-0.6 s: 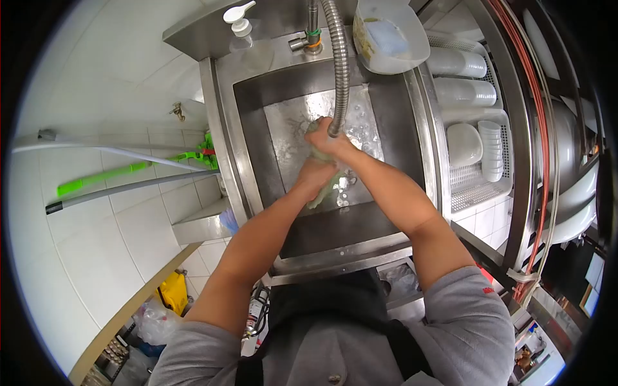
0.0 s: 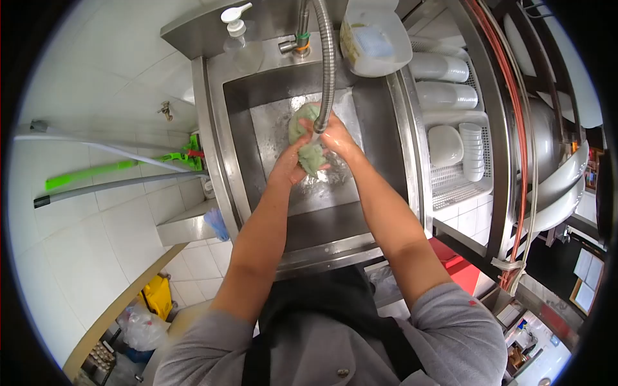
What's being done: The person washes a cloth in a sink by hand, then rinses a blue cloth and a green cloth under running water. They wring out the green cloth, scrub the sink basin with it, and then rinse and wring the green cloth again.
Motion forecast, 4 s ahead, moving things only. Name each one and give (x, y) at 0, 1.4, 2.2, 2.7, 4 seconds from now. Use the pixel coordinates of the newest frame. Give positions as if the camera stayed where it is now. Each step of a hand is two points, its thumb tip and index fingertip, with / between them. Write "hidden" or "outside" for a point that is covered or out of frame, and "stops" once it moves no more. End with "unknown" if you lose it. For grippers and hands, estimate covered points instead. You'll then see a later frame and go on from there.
green cloth: (307, 141) (307, 159) (309, 152) (312, 151) (312, 175)
left hand: (308, 129)/(319, 131) (290, 146)/(323, 146) (312, 146)/(320, 150) (323, 148)/(326, 147) (299, 167)/(333, 165)
right hand: (305, 119)/(310, 108) (324, 110)/(303, 112) (320, 113)/(316, 112) (297, 122)/(301, 121) (325, 115)/(300, 113)

